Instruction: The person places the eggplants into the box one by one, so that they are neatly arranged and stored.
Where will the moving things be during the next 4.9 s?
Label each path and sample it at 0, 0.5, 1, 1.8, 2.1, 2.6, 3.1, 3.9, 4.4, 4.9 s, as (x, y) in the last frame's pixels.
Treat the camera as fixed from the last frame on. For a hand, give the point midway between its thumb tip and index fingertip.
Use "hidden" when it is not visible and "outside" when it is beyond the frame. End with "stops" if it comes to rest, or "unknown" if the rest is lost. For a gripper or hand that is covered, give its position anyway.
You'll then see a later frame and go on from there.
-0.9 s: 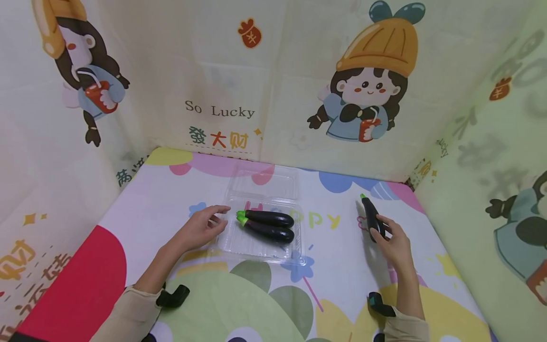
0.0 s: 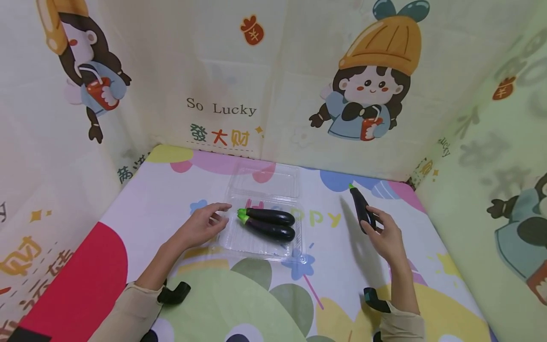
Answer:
dark purple eggplant: (362, 209) (355, 207) (349, 204) (338, 203) (333, 205) (325, 206) (316, 207) (299, 213) (289, 217) (282, 221)
right hand: (368, 216) (360, 217) (355, 215) (345, 216) (339, 218) (330, 218) (322, 220) (305, 226) (297, 232) (290, 233)

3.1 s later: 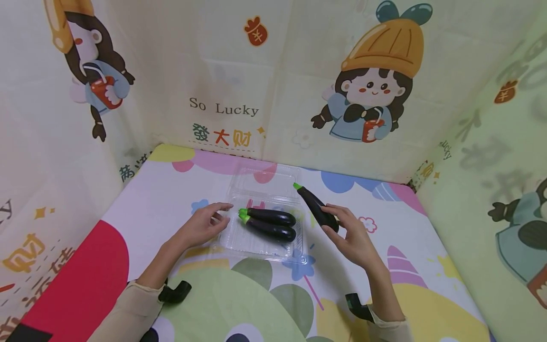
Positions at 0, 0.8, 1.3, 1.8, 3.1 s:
dark purple eggplant: (317, 208) (300, 213) (290, 218) (283, 221) (267, 239)
right hand: (323, 220) (307, 226) (298, 232) (292, 233) (279, 247)

